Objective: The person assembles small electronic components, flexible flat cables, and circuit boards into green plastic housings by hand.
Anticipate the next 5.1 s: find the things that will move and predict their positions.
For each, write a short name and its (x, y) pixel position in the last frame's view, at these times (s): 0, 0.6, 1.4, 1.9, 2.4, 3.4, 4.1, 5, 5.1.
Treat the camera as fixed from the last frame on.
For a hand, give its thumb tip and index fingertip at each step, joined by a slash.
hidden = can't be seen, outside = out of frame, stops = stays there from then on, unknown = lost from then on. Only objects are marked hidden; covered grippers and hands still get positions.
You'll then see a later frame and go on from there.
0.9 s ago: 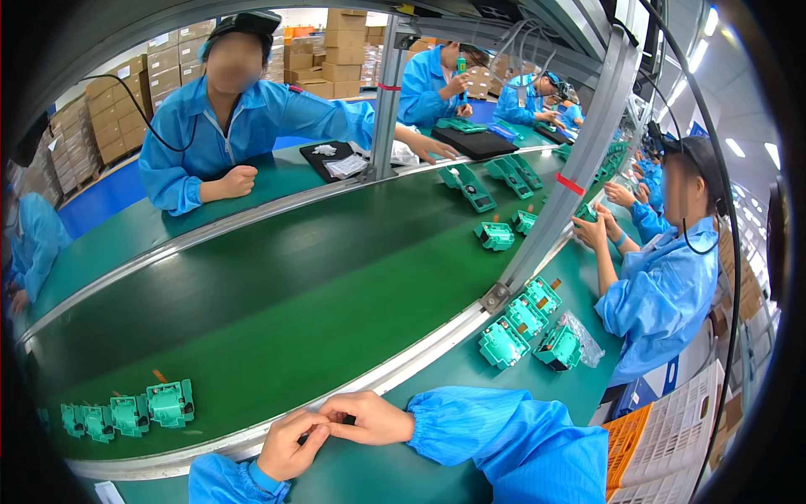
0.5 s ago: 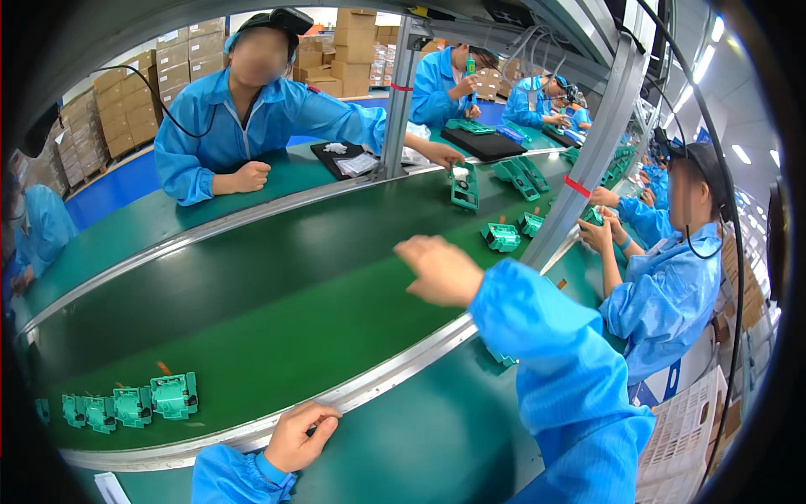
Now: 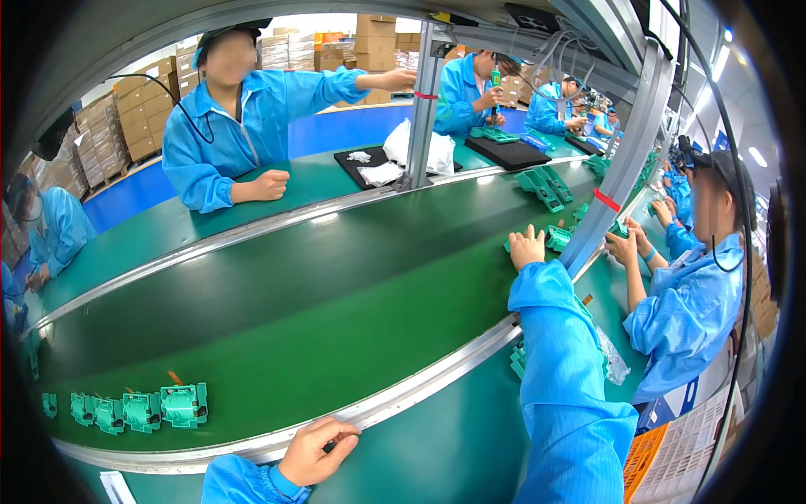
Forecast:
green plastic housing with orange flat cable: (516, 244) (268, 433) (276, 410) (274, 398) (285, 396) (295, 396) (286, 395) stops
left hand: (355, 440)/(356, 433) (297, 433)/(307, 409) (277, 409)/(288, 380) (291, 416)/(281, 372) (300, 416)/(286, 373) (305, 421)/(297, 374) (297, 415)/(293, 376) (303, 422)/(281, 374) (303, 423)/(283, 375)
right hand: (515, 247)/(513, 236) (339, 440)/(306, 381) (337, 429)/(326, 378) (339, 407)/(327, 364) (340, 397)/(327, 374) (345, 388)/(331, 381) (343, 390)/(324, 374) (340, 416)/(327, 372) (341, 417)/(327, 373)

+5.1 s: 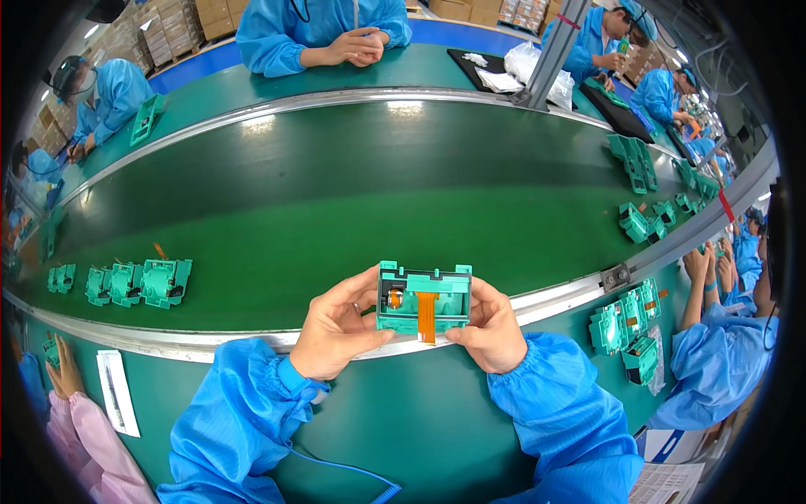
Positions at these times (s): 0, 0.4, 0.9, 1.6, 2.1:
green plastic housing with orange flat cable: (424, 300) (419, 297) (409, 308) (365, 285) (367, 282)
left hand: (391, 337)/(385, 263) (392, 335)/(383, 259) (427, 366)/(373, 261) (318, 281)/(380, 266) (308, 284)/(360, 259)
right hand: (444, 337)/(442, 273) (442, 340)/(442, 277) (425, 363)/(429, 319) (451, 336)/(456, 299) (448, 333)/(448, 318)

